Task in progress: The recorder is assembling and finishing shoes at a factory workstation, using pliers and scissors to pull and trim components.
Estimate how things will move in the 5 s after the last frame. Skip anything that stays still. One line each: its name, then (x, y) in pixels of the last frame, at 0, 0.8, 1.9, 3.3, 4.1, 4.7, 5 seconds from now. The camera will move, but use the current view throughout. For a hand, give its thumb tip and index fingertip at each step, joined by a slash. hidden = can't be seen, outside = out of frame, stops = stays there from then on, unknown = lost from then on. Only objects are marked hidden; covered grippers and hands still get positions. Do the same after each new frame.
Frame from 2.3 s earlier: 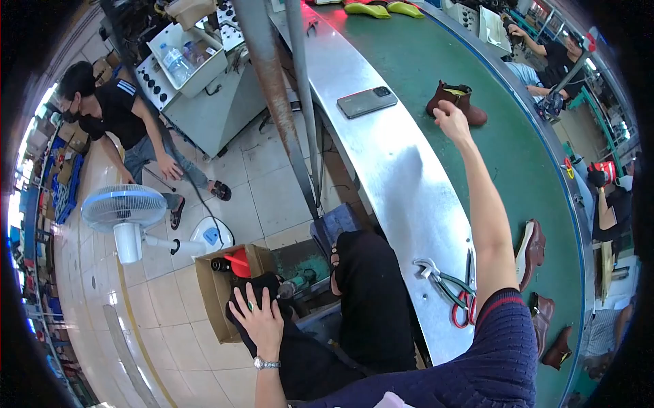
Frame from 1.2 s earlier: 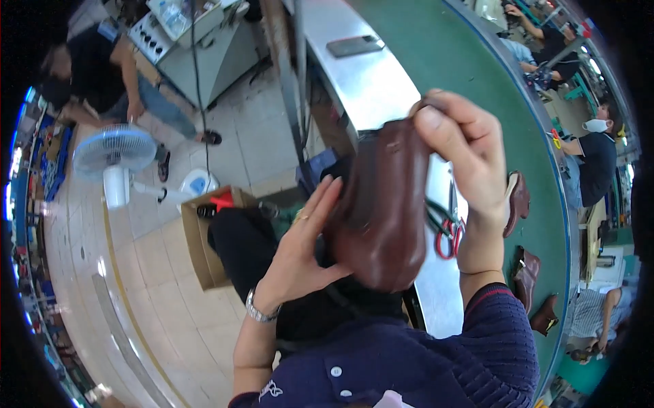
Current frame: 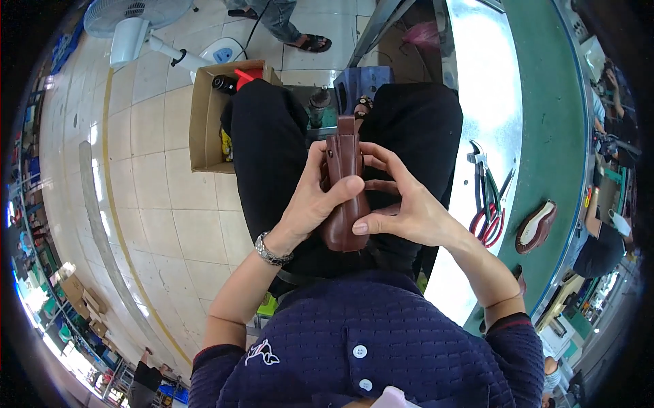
brown leather ankle boot: (344, 189) (341, 198) (349, 192) (315, 148) (345, 150) (348, 152) (349, 146)
green-handled lasting pliers: (483, 182) (483, 182) (483, 182) (489, 166) (383, 99) stops
thin black tie band: hidden hidden hidden (311, 93) (350, 103) (349, 106) (343, 106)
left hand: (363, 183)/(345, 144) (336, 163)/(347, 154) (347, 182)/(341, 150) (325, 104)/(322, 100) (324, 67)/(332, 56) (323, 69)/(330, 58) (318, 56)/(337, 48)
right hand: (358, 230)/(365, 143) (350, 244)/(363, 140) (361, 213)/(358, 141) (491, 155)/(480, 148) (382, 108)/(377, 70) (379, 124)/(375, 69) (382, 122)/(376, 67)

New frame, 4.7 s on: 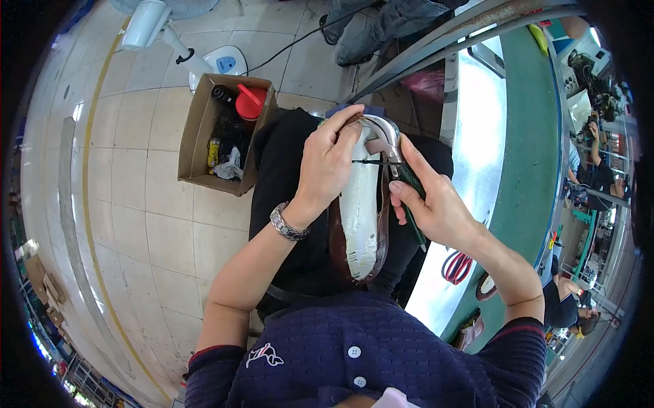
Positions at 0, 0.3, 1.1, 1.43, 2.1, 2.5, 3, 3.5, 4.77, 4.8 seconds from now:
brown leather ankle boot: (360, 202) (363, 198) (366, 195) (363, 196) (360, 200) (366, 197) (356, 228) (355, 236) (350, 237) (349, 237)
green-handled lasting pliers: (398, 168) (400, 169) (395, 129) (400, 139) (402, 148) (448, 212) (421, 240) (396, 283) (382, 286) (381, 286)
thin black tie band: (368, 162) (364, 161) (370, 164) (366, 161) (356, 150) hidden hidden hidden hidden hidden
left hand: (354, 124)/(358, 112) (354, 113)/(368, 105) (363, 128)/(366, 112) (359, 131)/(364, 108) (373, 205)/(341, 151) (358, 260)/(340, 176) (371, 204)/(362, 187) (372, 213)/(365, 197) (361, 206)/(357, 195) (361, 207)/(356, 195)
right hand: (396, 187)/(399, 135) (398, 185)/(401, 134) (404, 158)/(399, 100) (406, 162)/(398, 109) (394, 156)/(378, 111) (415, 218)/(410, 203) (425, 237)/(393, 242) (381, 273)/(386, 299) (364, 290)/(372, 277) (362, 290)/(375, 276)

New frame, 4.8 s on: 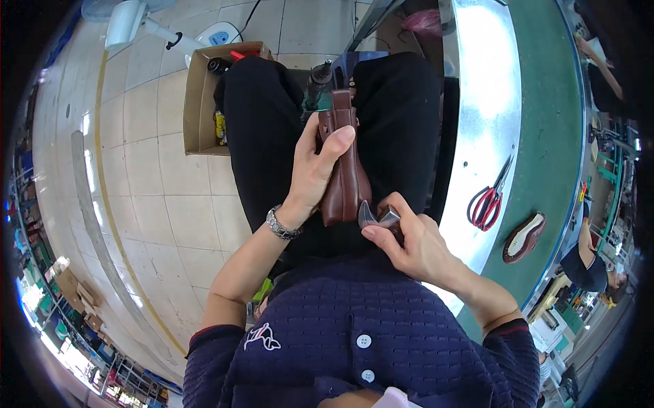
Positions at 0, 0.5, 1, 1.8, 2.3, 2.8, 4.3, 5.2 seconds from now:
brown leather ankle boot: (343, 168) (346, 186) (343, 183) (347, 180) (342, 157) (343, 164) (283, 123) (343, 122)
green-handled lasting pliers: (386, 222) (394, 229) (391, 225) (398, 219) (391, 197) (479, 141) stops
red-handled scissors: (489, 199) (489, 199) (489, 199) (489, 199) (489, 199) (489, 199) (489, 199) (423, 182)
thin black tie band: hidden hidden hidden hidden hidden hidden (232, 123) (333, 75)
left hand: (348, 128)/(348, 121) (350, 148)/(352, 142) (346, 143)/(351, 143) (340, 135)/(356, 135) (330, 104)/(348, 119) (330, 113)/(349, 117) (259, 103)/(319, 120) (341, 142)/(319, 112)
right hand: (367, 231)/(383, 215) (377, 222)/(380, 233) (364, 229)/(374, 221) (372, 211)/(382, 219) (372, 192)/(378, 192) (482, 144)/(490, 122) (486, 212)/(500, 207) (457, 216)/(394, 211)

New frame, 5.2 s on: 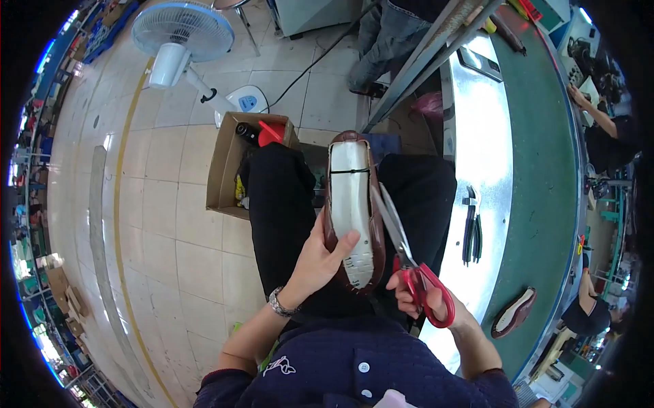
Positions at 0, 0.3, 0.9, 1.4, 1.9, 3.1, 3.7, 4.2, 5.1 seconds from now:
brown leather ankle boot: (354, 212) (357, 210) (355, 215) (355, 215) (355, 215) (355, 215) (341, 219) (349, 215) (347, 217)
green-handled lasting pliers: (472, 224) (472, 224) (472, 224) (472, 224) (474, 217) (411, 156) (371, 235) (350, 239) (342, 164)
red-handled scissors: (411, 265) (360, 247) (455, 256) (481, 250) (460, 275) stops
thin black tie band: (349, 171) (356, 171) (360, 171) (289, 202) (205, 242) hidden hidden hidden hidden
left hand: (351, 230)/(335, 200) (358, 236)/(335, 210) (354, 191)/(349, 155) (362, 181)/(354, 173) (239, 215)/(245, 209) (267, 186)/(241, 170) (319, 223)/(310, 239) (317, 214)/(331, 188) (343, 194)/(341, 166)
right hand: (436, 290)/(390, 286) (391, 241)/(376, 279) (465, 252)/(461, 256) (481, 249)/(492, 242) (472, 222)/(477, 217) (405, 173)/(417, 121) (391, 258)/(366, 208) (393, 251)/(353, 224) (370, 175)/(328, 141)

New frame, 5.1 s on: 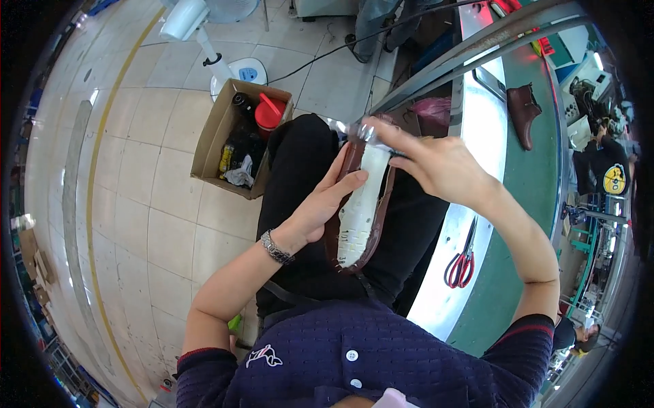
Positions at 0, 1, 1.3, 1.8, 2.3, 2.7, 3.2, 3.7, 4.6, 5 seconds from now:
brown leather ankle boot: (362, 196) (358, 195) (361, 195) (361, 191) (362, 193) (366, 187) (380, 190) (426, 146) stops
green-handled lasting pliers: (378, 141) (358, 179) (359, 177) (351, 200) (350, 208) (356, 258) (390, 244) (457, 207) (445, 162) (455, 158)
left hand: (363, 172)/(356, 147) (353, 209)/(348, 163) (348, 198)/(343, 174) (342, 210)/(341, 178) (361, 236)/(341, 182) (363, 250)/(368, 231) (365, 275)/(362, 252) (439, 130)/(430, 120) (409, 168)/(425, 126) (414, 168)/(429, 133)
right hand: (395, 157)/(367, 116) (390, 204)/(354, 168) (390, 203)/(355, 170) (391, 217)/(348, 186) (388, 231)/(346, 203) (386, 260)/(334, 267) (418, 254)/(386, 243) (459, 218)/(462, 190) (443, 180)/(451, 150) (466, 185)/(460, 150)

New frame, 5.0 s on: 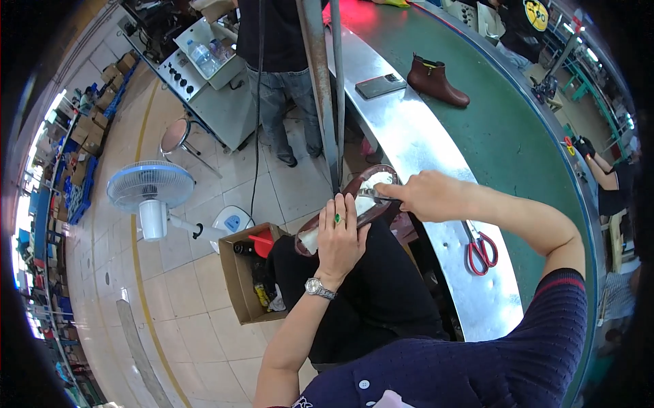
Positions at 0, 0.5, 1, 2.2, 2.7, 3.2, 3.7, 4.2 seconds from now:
green-handled lasting pliers: (380, 195) (373, 177) (368, 174) (361, 191) (343, 190) (341, 202) (334, 203) (320, 205)
left hand: (363, 225)/(348, 195) (366, 220)/(349, 194) (366, 221)/(347, 194) (351, 231)/(331, 201) (350, 227)/(332, 206) (336, 237)/(315, 208) (338, 237)/(314, 207) (333, 242)/(294, 212)
right hand: (406, 206)/(378, 186) (379, 186)/(370, 154) (378, 191)/(367, 157) (378, 206)/(357, 177) (360, 212)/(341, 174) (365, 218)/(341, 185) (354, 222)/(332, 187) (346, 231)/(328, 195)

